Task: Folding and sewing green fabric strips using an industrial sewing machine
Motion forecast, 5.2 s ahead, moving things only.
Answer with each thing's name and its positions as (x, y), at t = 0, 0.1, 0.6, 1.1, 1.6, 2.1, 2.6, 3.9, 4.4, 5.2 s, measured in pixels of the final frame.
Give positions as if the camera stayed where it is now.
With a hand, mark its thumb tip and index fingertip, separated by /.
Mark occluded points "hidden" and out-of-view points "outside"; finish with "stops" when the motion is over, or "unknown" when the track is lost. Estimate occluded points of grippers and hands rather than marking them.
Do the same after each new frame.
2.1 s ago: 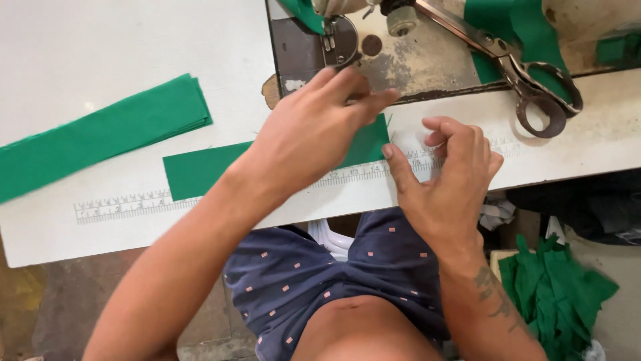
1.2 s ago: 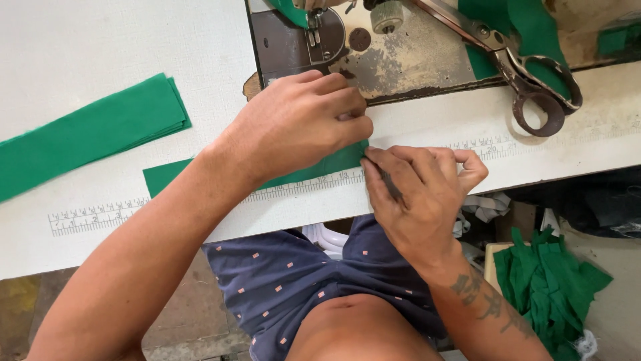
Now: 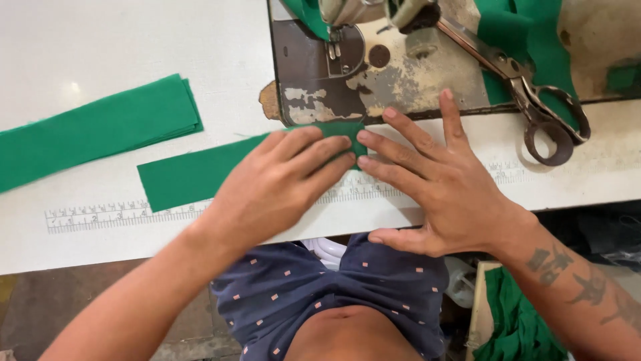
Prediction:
green fabric strip: (250, 165) (244, 147) (245, 115) (248, 103) (246, 101) (242, 98) (246, 92) (288, 5) stops
green fabric strip: (92, 130) (92, 130) (92, 130) (92, 130) (92, 130) (92, 130) (92, 130) (60, 143) (258, 180) (272, 181)
left hand: (330, 172)/(350, 153) (314, 153)/(340, 133) (313, 109)/(329, 97) (302, 89)/(323, 80) (300, 83)/(318, 76) (302, 88)/(316, 82) (291, 81)/(316, 71) (98, 105)/(98, 116) (320, 182)/(317, 166) (368, 146)/(372, 149)
right hand: (368, 239)/(355, 156) (359, 223)/(344, 136) (362, 171)/(342, 103) (359, 161)/(339, 85) (356, 153)/(338, 83) (353, 144)/(335, 85) (348, 138)/(336, 73) (282, 180)/(274, 151) (431, 177)/(438, 171) (381, 181)/(419, 147)

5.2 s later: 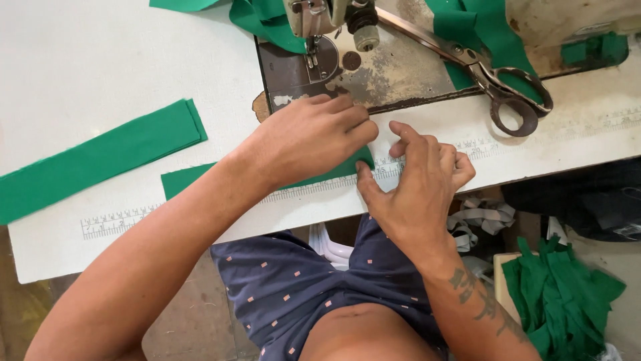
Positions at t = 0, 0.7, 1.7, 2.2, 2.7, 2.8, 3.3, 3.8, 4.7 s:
green fabric strip: (268, 174) (257, 179) (250, 179) (248, 178) (243, 170) (242, 170) (233, 154) (230, 120) (238, 95)
left hand: (349, 136)/(351, 137) (334, 139)/(333, 147) (312, 146)/(332, 145) (317, 175)/(331, 162) (313, 170)/(328, 160) (313, 169)/(328, 159) (305, 144)/(317, 131) (282, 93)/(297, 87) (283, 92)/(299, 78)
right hand: (364, 165)/(392, 130) (354, 171)/(358, 169) (359, 222)/(341, 170) (361, 232)/(338, 161) (375, 240)/(337, 162) (376, 238)/(337, 161) (365, 207)/(326, 135) (349, 146)/(317, 94) (329, 144)/(310, 83)

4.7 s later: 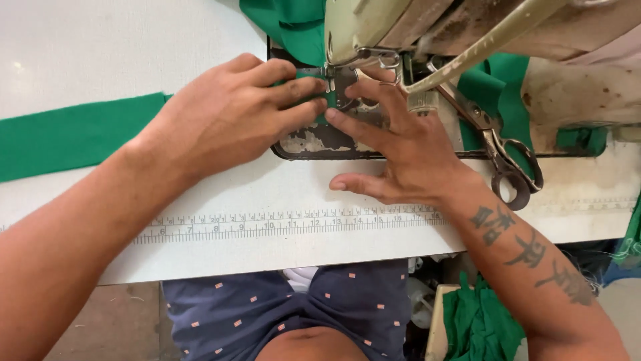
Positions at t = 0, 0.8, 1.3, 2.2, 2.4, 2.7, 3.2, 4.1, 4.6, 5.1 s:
green fabric strip: (240, 110) (227, 98) outside (255, 41) stops
green fabric strip: (65, 137) (65, 137) outside (7, 143) outside (259, 199) (276, 203) (272, 206) (262, 203) (228, 138)
left hand: (292, 117)/(315, 106) (221, 64)/(236, 44) (94, 124)/(72, 122) (71, 81)/(71, 98) (138, 110)/(130, 130) (341, 201)/(332, 198) (368, 178)/(375, 173) (355, 182)/(369, 179) (341, 198)/(366, 193) (306, 146)/(326, 134)
right hand: (333, 185)/(328, 117) (339, 175)/(346, 110) (171, 65)/outside (294, 198)/(298, 169) (368, 194)/(373, 175) (416, 206)/(425, 201) (371, 208)/(427, 175) (359, 240)/(379, 214) (369, 278)/(367, 208) (353, 205)/(338, 146)

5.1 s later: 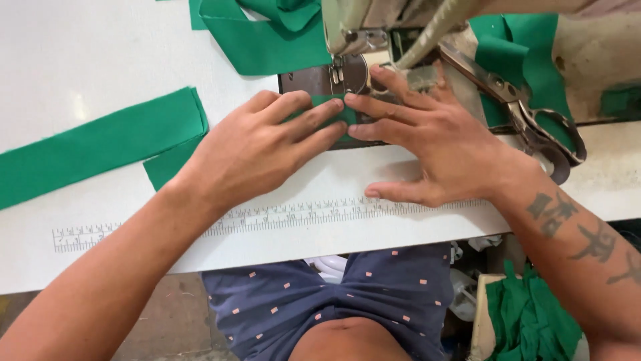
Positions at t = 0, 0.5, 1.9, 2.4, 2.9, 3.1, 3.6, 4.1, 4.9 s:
green fabric strip: (245, 137) (244, 128) (245, 118) (237, 119) (245, 108) (241, 96) (231, 97) (256, 11) (245, 31)
green fabric strip: (95, 148) (95, 148) (95, 148) (95, 148) (95, 148) (95, 148) (95, 148) (61, 150) (283, 195)
left hand: (319, 138)/(338, 125) (309, 129)/(331, 114) (305, 106)/(325, 96) (304, 112)/(325, 96) (291, 102)/(322, 90) (291, 91)/(315, 82) (202, 98)/(197, 73) (138, 129)/(122, 136) (328, 210)/(353, 190)
right hand: (370, 193)/(351, 136) (371, 180)/(347, 123) (364, 168)/(350, 108) (359, 169)/(340, 107) (346, 157)/(338, 92) (346, 153)/(339, 86) (347, 161)/(346, 110) (199, 81)/(187, 20) (432, 202)/(443, 191)

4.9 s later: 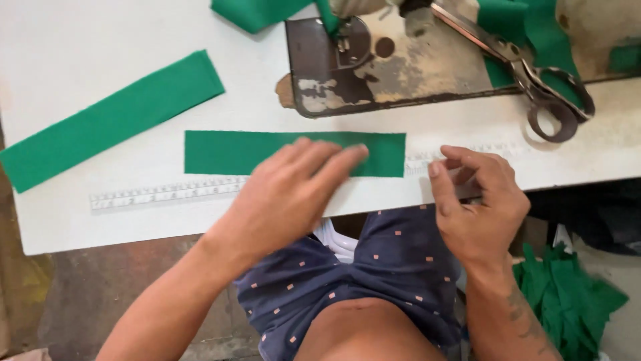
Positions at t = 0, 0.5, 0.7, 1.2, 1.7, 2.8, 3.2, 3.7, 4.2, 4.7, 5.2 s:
green fabric strip: (293, 153) (314, 154) (318, 151) (309, 152) (301, 155) (294, 156) (290, 153) (250, 96) (249, 87) stops
left hand: (336, 170)/(359, 150) (396, 140)/(398, 136) (390, 124)/(401, 126) (390, 118)/(383, 123) (375, 125)/(380, 124) (362, 144)/(386, 139) (365, 162)/(382, 144) (321, 94)/(338, 79) (316, 93)/(335, 72) (318, 86)/(338, 72) (313, 81)/(335, 64)
right hand: (436, 162)/(447, 151) (396, 168)/(455, 126) (404, 158)/(425, 147) (397, 160)/(404, 152) (381, 183)/(402, 159) (400, 150)/(398, 125) (391, 156)/(386, 125) (354, 90)/(345, 57) (359, 101)/(351, 60) stops

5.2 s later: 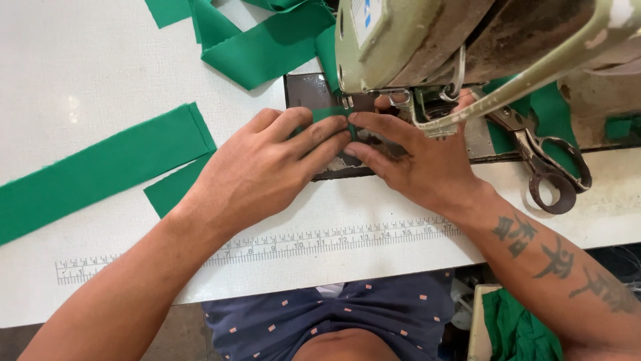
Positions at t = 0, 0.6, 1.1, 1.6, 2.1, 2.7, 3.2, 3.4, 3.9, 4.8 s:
green fabric strip: (248, 160) (242, 164) (240, 161) (241, 164) (240, 160) (243, 158) (237, 161) (236, 162) (242, 137) (263, 88)
green fabric strip: (100, 172) (100, 172) (100, 172) (100, 172) (100, 172) (100, 172) (100, 172) (100, 172) (100, 172) (44, 195)
left hand: (318, 147)/(341, 131) (317, 151)/(337, 137) (317, 145)/(336, 132) (318, 152)/(337, 139) (316, 144)/(336, 133) (315, 149)/(340, 128) (311, 147)/(333, 136) (310, 149)/(333, 139) (302, 129)/(330, 110) (126, 132)/(119, 146)
right hand: (359, 158)/(354, 118) (355, 159)/(353, 120) (354, 148)/(358, 114) (350, 157)/(355, 108) (353, 158)/(357, 118) (349, 172)/(347, 139) (353, 175)/(348, 147) (353, 173)/(349, 144) (349, 158)/(347, 117) (290, 211)/(280, 180)

